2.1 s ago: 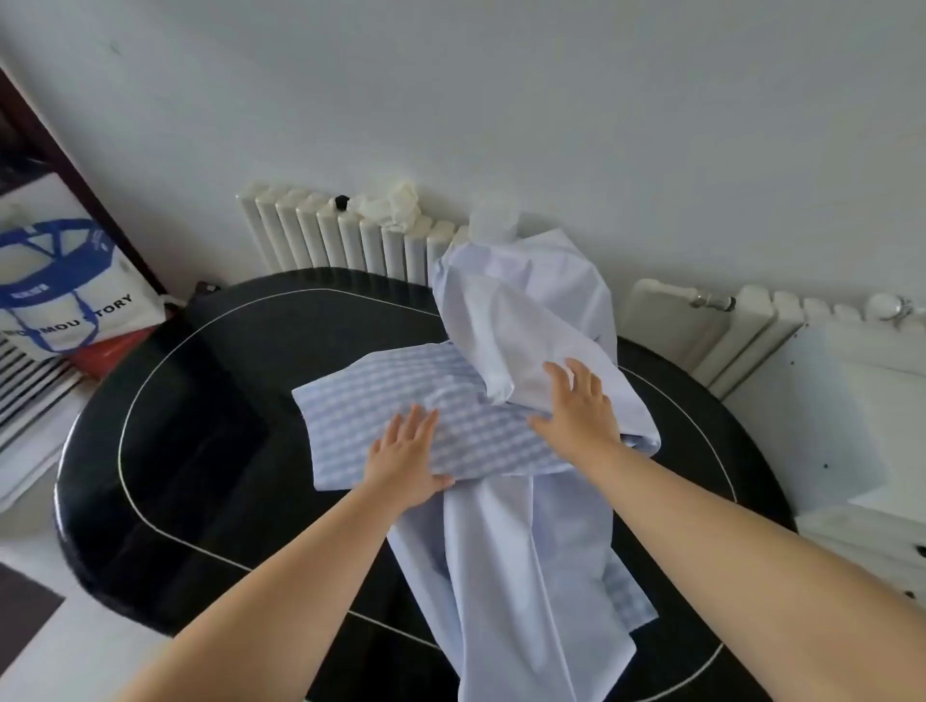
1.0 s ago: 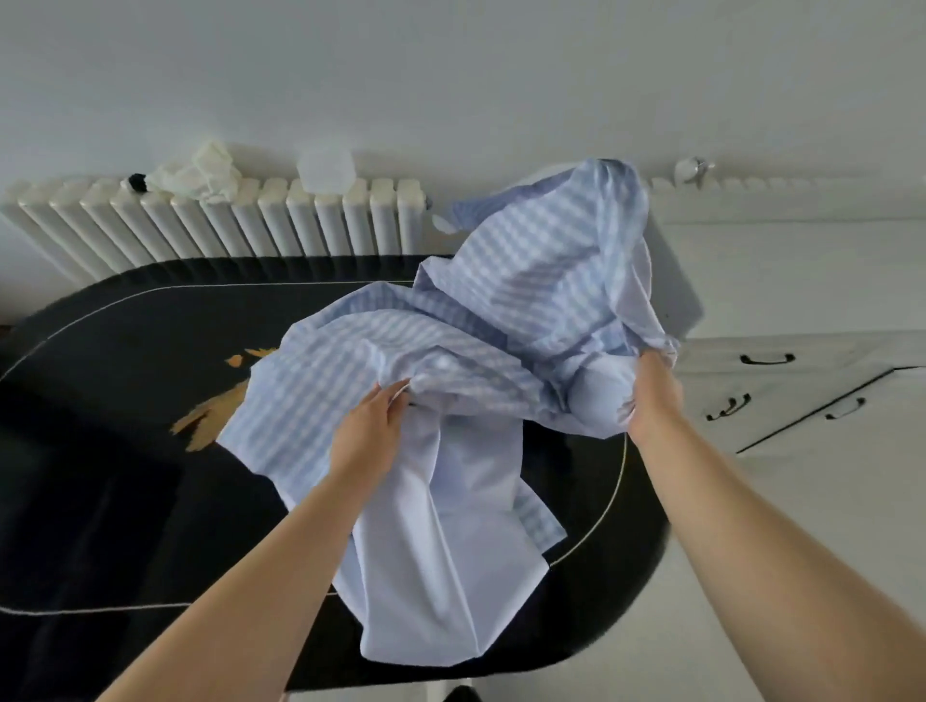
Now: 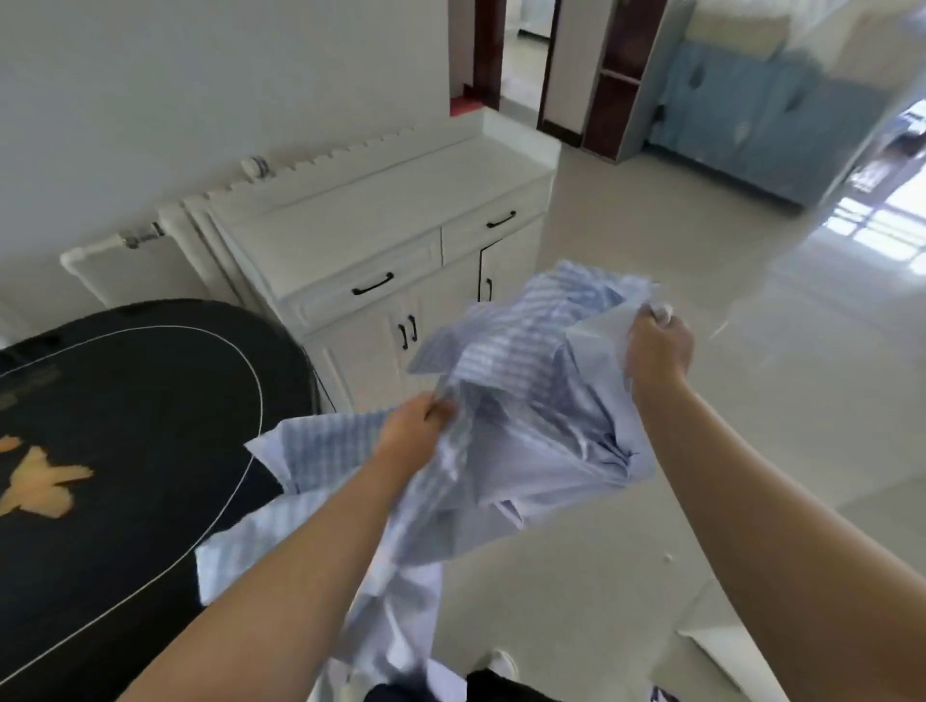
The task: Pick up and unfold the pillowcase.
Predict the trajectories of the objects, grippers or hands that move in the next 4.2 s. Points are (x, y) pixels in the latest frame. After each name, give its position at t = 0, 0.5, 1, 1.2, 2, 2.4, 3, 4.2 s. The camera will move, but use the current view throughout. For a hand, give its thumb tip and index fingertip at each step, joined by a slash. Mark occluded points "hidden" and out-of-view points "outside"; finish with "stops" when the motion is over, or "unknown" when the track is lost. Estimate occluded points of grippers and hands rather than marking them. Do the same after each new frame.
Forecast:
light blue checkered pillowcase: (485, 434) (466, 470) (426, 428) (389, 440) (328, 438) (291, 435) (284, 419) (301, 440)
left hand: (445, 403)/(446, 419) (241, 338)/(198, 350) (303, 288)/(250, 260) (400, 328)/(401, 277) (289, 206)/(257, 246) (203, 201)/(195, 242) (152, 157)/(163, 200) (251, 238)/(261, 258)
right hand: (651, 311)/(636, 321) (575, 325)/(573, 331) (474, 273)/(497, 295) (360, 295)/(385, 317) (368, 423)/(388, 393) (416, 432)/(415, 454) (389, 453)/(380, 477) (359, 493)/(363, 498)

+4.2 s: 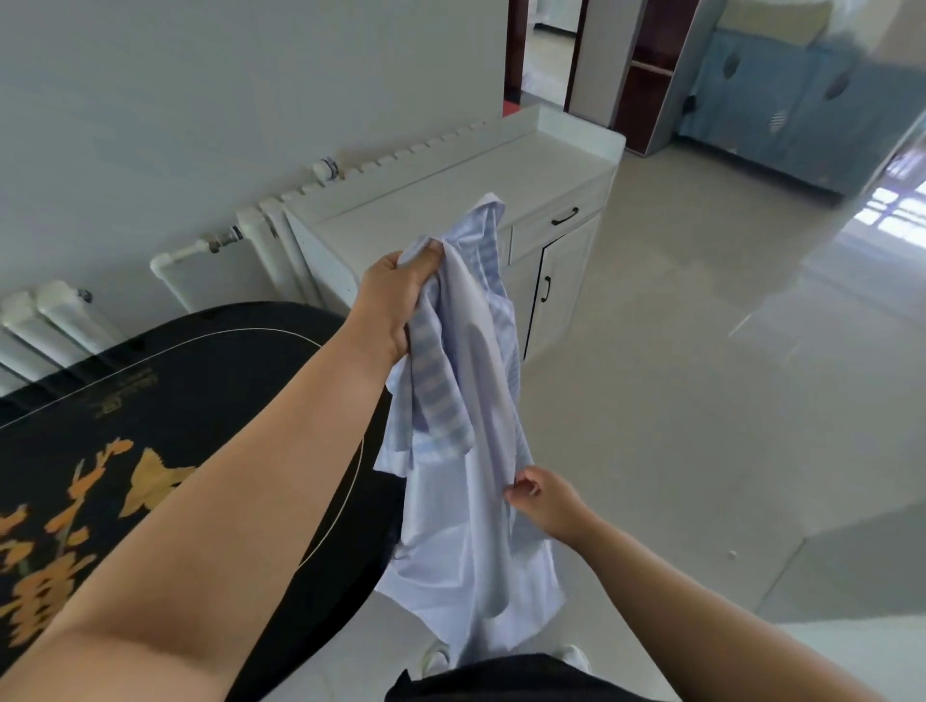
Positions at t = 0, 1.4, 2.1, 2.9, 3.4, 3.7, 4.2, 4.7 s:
light blue checkered pillowcase: (466, 441) (473, 442) (476, 441) (506, 489) (482, 503) (491, 491) (480, 499) (462, 506)
left hand: (442, 243)/(443, 263) (381, 288)/(401, 284) (362, 310)/(388, 316) (457, 406)/(430, 349) (449, 412)/(461, 406) (416, 452)/(431, 395) (405, 407)/(419, 415) (385, 334)/(381, 346)
right hand: (506, 493)/(516, 498) (564, 376)/(569, 338) (520, 355)/(490, 420) (468, 318)/(448, 335) (469, 357)/(477, 350) (491, 323)/(486, 332) (488, 322)/(472, 321) (455, 406)/(442, 406)

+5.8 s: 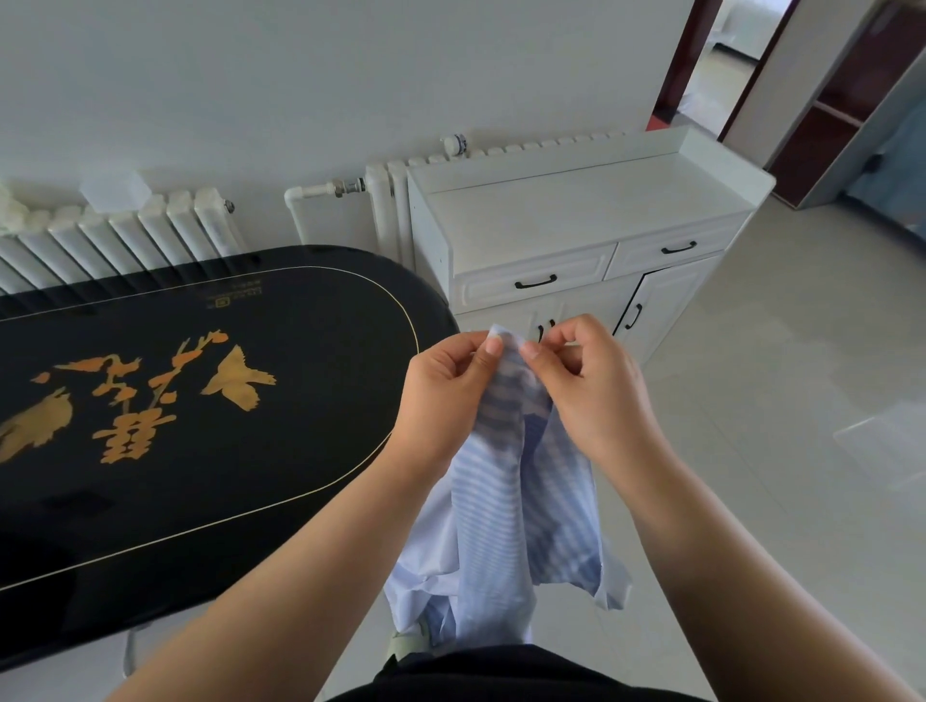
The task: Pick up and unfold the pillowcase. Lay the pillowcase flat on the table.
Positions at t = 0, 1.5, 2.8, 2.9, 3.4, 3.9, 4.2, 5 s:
light blue checkered pillowcase: (499, 507) (504, 468) (668, 388) (673, 384) (645, 392) (628, 453) (619, 463) (594, 479)
left hand: (495, 338)/(517, 347) (437, 219)/(458, 255) (518, 103)/(528, 118) (536, 99)/(547, 111) (525, 111)/(534, 120) (806, 267)/(774, 217) (739, 327)/(709, 312) (664, 275)/(655, 274)
right hand: (522, 341)/(544, 353) (639, 467)/(629, 479) outside/(912, 317) outside (918, 322)/(899, 330) (766, 276)/(759, 298) (737, 274)/(728, 290) (627, 378)/(671, 373)

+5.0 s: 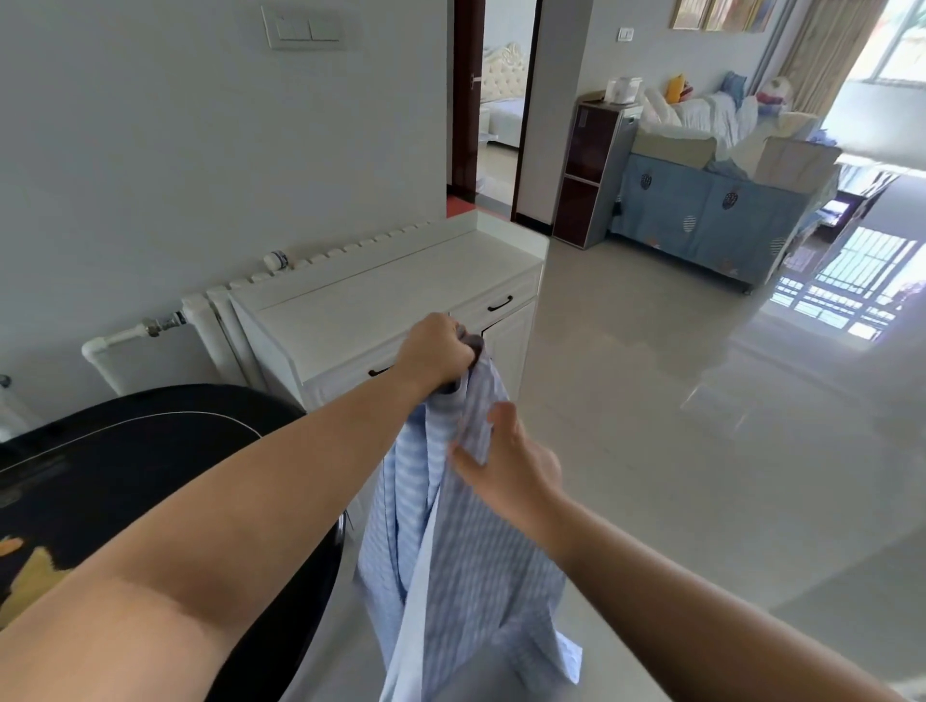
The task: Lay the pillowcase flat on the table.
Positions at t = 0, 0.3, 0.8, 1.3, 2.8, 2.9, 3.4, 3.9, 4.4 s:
light blue checkered pillowcase: (456, 543) (461, 463) (432, 436) (416, 468) (437, 465) (439, 460) (429, 448) stops
left hand: (459, 345)/(447, 349) (424, 301)/(412, 303) (320, 289)/(326, 291) (259, 276)/(259, 278) (244, 312)/(249, 304) (246, 306)/(249, 296) (241, 303)/(249, 296) (244, 299)/(249, 295) (252, 300)/(261, 295)
right hand: (453, 441)/(489, 423) (397, 509)/(454, 489) (588, 443)/(585, 448) (577, 420)/(575, 461) (644, 321)/(631, 325) (646, 315)/(637, 318) (606, 342)/(604, 335) (625, 313)/(622, 326) (633, 328)/(629, 338)

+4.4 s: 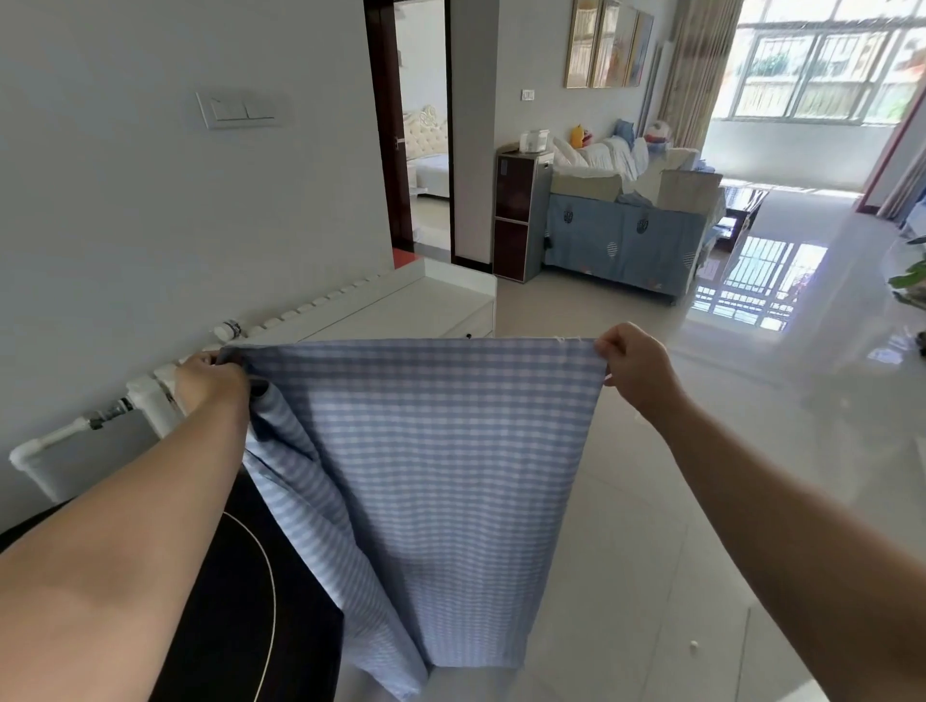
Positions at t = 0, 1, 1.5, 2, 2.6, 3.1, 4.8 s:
light blue checkered pillowcase: (427, 489) (451, 489) (463, 557) (484, 558) (490, 552) (502, 553) (428, 481)
left hand: (228, 371)/(236, 365) (405, 308)/(419, 320) (401, 336)/(434, 350) (453, 383)/(458, 384) (456, 386)/(465, 390) (460, 396)/(476, 399) (352, 314)/(351, 312)
right hand: (601, 346)/(600, 355) (448, 412)/(425, 414) (444, 424)/(433, 434) (475, 415)/(485, 425) (464, 397)/(469, 401) (467, 395)/(477, 398) (566, 512)/(580, 507)

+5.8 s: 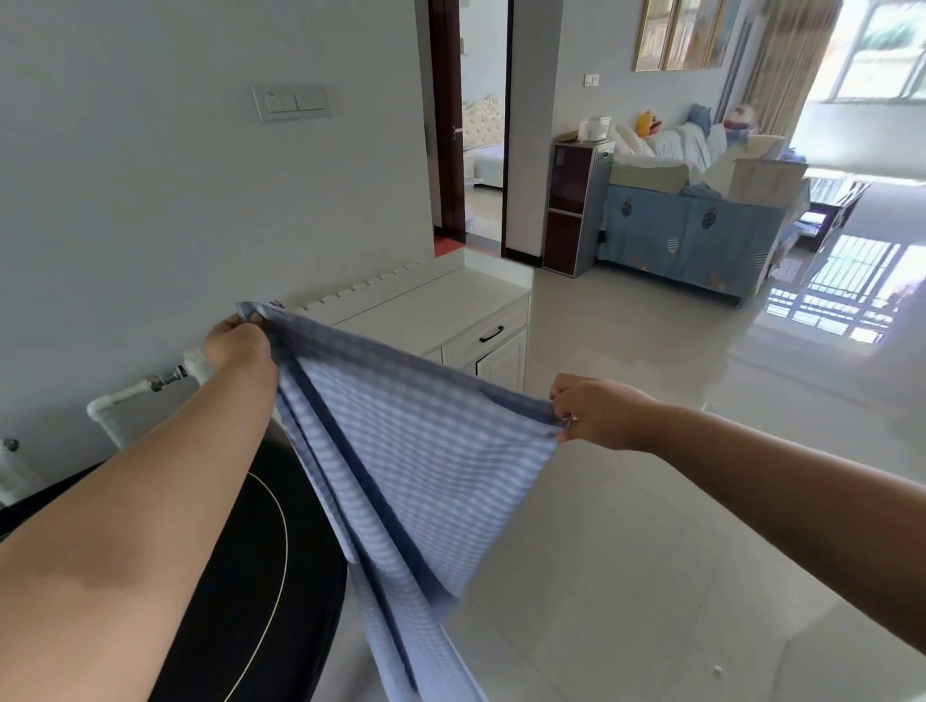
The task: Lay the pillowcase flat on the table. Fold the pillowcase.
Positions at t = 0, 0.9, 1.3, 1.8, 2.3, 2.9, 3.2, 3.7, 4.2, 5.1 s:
light blue checkered pillowcase: (405, 470) (481, 484) (493, 479) (502, 425) (218, 481) (80, 610) (50, 646) outside outside outside
left hand: (250, 315)/(256, 312) (314, 328)/(317, 323) (338, 300)/(355, 295) (352, 251)/(343, 214) (21, 263)/(17, 300) outside outside outside outside outside
right hand: (552, 431)/(566, 423) (626, 326)/(605, 315) (558, 401)/(570, 384) (552, 388)/(538, 409) (236, 515)/(228, 537) outside outside outside outside outside

